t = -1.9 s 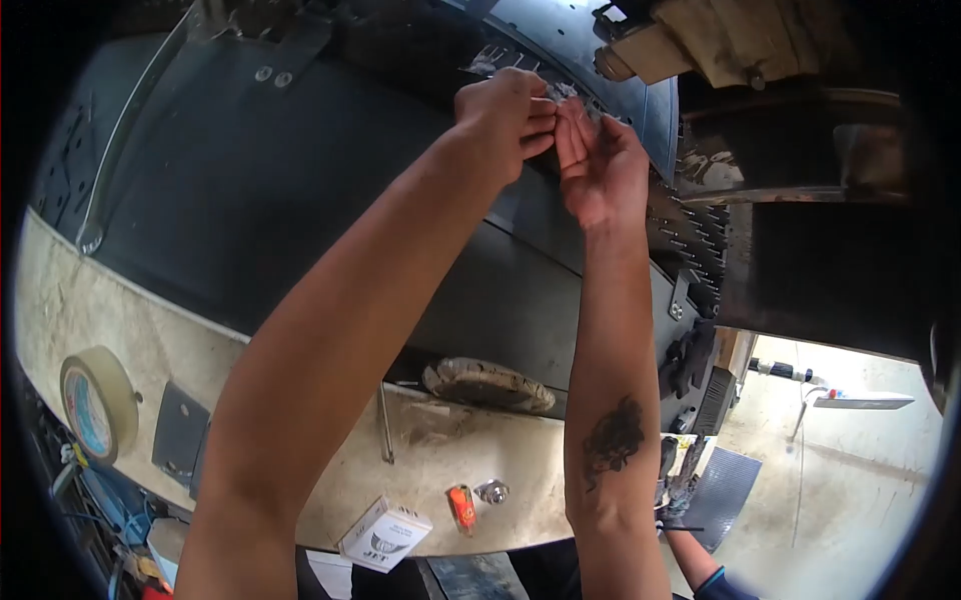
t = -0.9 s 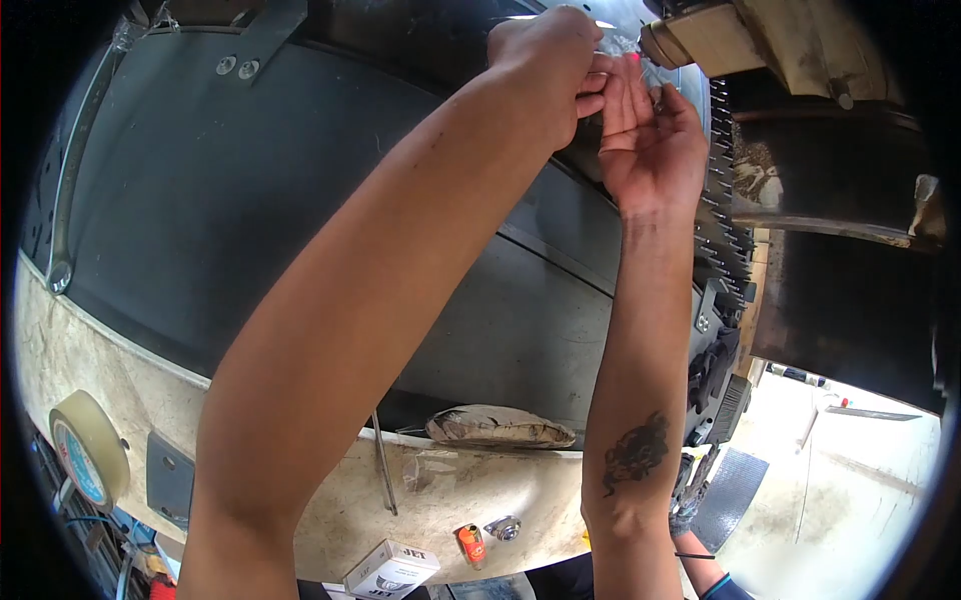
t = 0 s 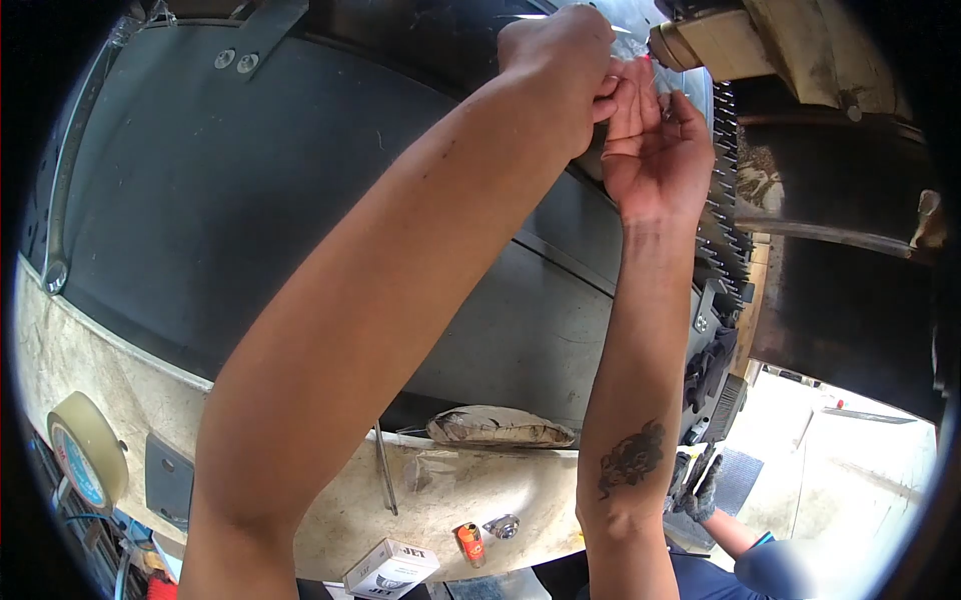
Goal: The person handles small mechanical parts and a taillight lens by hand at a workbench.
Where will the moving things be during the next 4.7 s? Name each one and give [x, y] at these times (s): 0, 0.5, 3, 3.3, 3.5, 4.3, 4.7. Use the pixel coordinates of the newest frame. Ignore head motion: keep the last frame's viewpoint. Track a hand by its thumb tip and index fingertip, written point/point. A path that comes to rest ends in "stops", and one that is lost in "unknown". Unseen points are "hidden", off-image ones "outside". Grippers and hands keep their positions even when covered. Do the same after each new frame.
plastic-wrapped remote control: [500, 427] [500, 427] hidden hidden hidden [628, 408] [587, 407]
right hand: [681, 99]/[669, 101] [710, 106]/[670, 98] unknown

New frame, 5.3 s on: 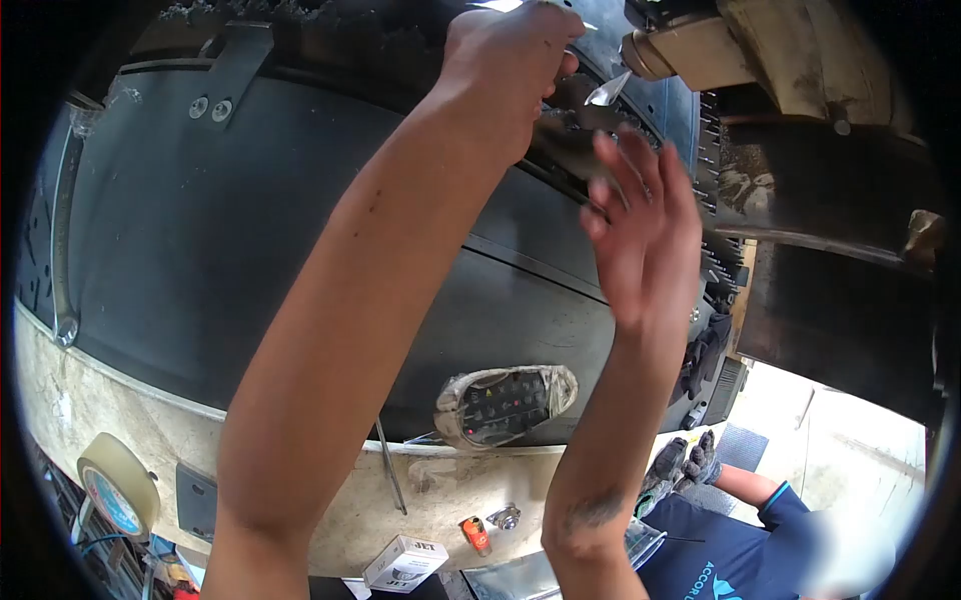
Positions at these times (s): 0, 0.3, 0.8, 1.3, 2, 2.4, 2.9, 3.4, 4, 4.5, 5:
strip of clear tape: [596, 63] [595, 54] [589, 61] [589, 89] [611, 103] [616, 114] [601, 129] hidden hidden hidden hidden
left hand: [562, 24]/[566, 42] [563, 30]/[567, 43] [541, 39]/[546, 49] [566, 64]/[556, 79] [579, 73]/[587, 88] [562, 75]/[589, 91] [574, 125]/[585, 147] unknown
right hand: [666, 154]/[625, 147] [636, 101]/[610, 96] [638, 106]/[629, 119] [650, 139]/[646, 139] [668, 156]/[665, 153] [678, 169]/[666, 154] [711, 234]/[677, 200] unknown

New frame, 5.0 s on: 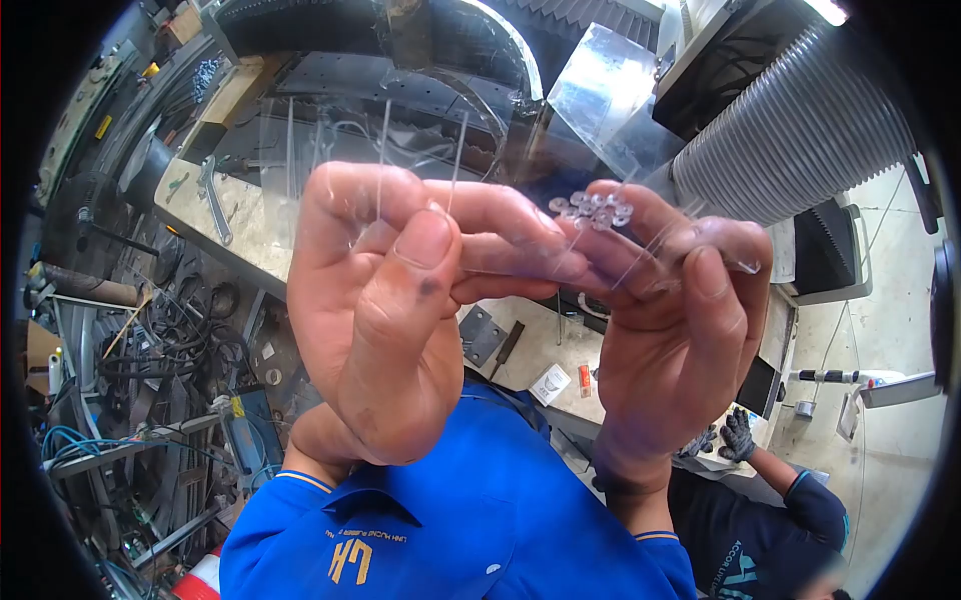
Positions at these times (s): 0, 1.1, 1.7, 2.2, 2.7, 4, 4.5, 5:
strip of clear tape: [518, 198] [615, 122] [378, 265] [340, 287] [397, 264] [437, 264] [475, 261] [480, 261]
long metal hex key: [560, 318] [560, 318] [560, 318] [560, 318] [560, 312] [655, 238] [667, 206] [661, 195]
left hand: [393, 221]/[435, 183] [410, 118]/[496, 97] [361, 253]/[370, 250] [318, 286]/[335, 277] [362, 262]/[380, 255] [416, 258]/[426, 259] [455, 252]/[463, 255] [461, 252]/[467, 257]
right hand: [726, 259]/[692, 228] [827, 232]/[794, 214] [572, 251]/[564, 243] [526, 344]/[532, 343] [562, 332]/[568, 333] [639, 248]/[639, 248] [653, 224]/[652, 225] [661, 215]/[653, 205]

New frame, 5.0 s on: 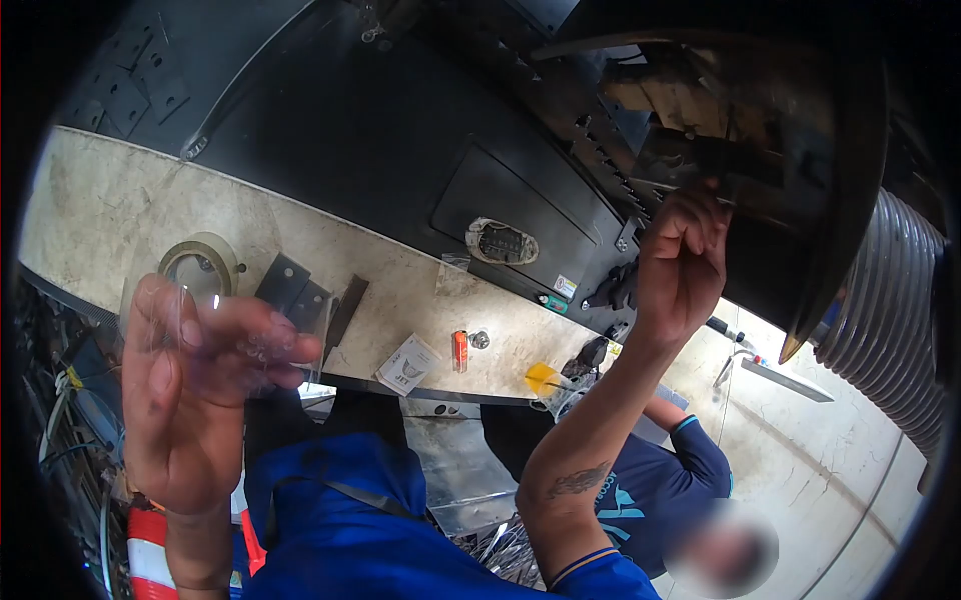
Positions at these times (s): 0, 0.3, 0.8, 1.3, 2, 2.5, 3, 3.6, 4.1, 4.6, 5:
strip of clear tape: [233, 333] [215, 340] [213, 325] [205, 313] [207, 324] [200, 338] [202, 329] [207, 312] [214, 309] [206, 307] [225, 304]
long metal hex key: [725, 157] [733, 173] [733, 162] [727, 155] [733, 158] [730, 164] [716, 203] [696, 201] [722, 210] [722, 198] [725, 196]
left hand: [154, 350]/[190, 319] [135, 360]/[171, 327] [135, 344]/[174, 306] [125, 330]/[162, 301] [129, 340]/[168, 305] [127, 358]/[162, 321] [133, 346]/[167, 316] [137, 326]/[173, 296] [147, 328]/[178, 296] [149, 323]/[176, 291] [159, 320]/[188, 286]
right hand: [733, 215]/[729, 188] [747, 213]/[740, 211] [743, 213]/[731, 211] [740, 198]/[723, 191] [740, 207]/[729, 197] [740, 211]/[740, 210] [719, 233]/[703, 229] [699, 219]/[688, 222] [732, 239]/[732, 246] [726, 225]/[713, 225] [713, 222]/[697, 224]

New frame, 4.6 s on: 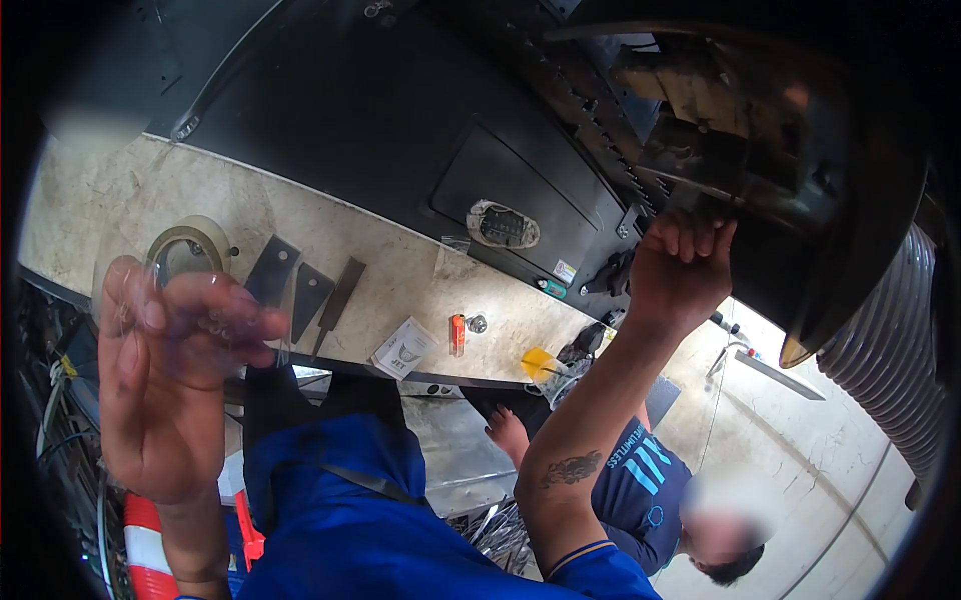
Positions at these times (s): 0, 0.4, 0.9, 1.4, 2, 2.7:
strip of clear tape: [192, 312] [212, 308] [286, 255] [449, 104] [568, 71] [599, 64]
long metal hex key: [736, 198] [739, 196] [636, 231] [388, 254] stops
left hand: [132, 334]/[159, 294] [142, 332]/[172, 290] [235, 242]/[264, 236] [430, 102]/[449, 111] [549, 57]/[558, 65] [578, 46]/[584, 55]
right hand: [738, 226]/[726, 225] [726, 221]/[710, 222] [606, 250]/[595, 257] [520, 192]/[493, 186] [599, 95]/[592, 91] [621, 93]/[613, 83]

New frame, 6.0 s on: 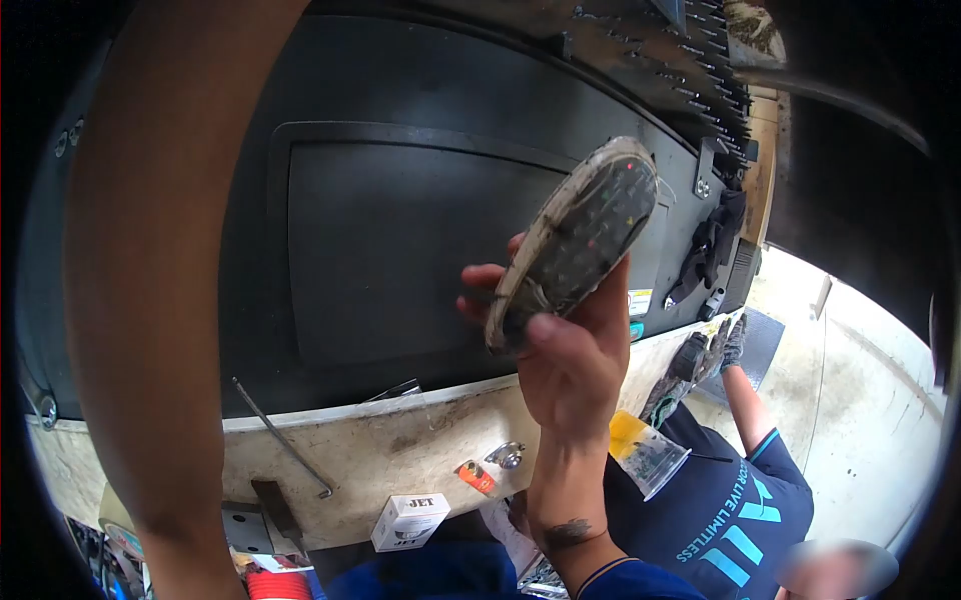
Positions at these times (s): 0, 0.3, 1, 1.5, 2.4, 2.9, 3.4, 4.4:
strip of clear tape: hidden hidden outside hidden outside outside [120, 356] [162, 562]
plastic-wrapped remote control: hidden hidden [473, 307] [453, 315] stops

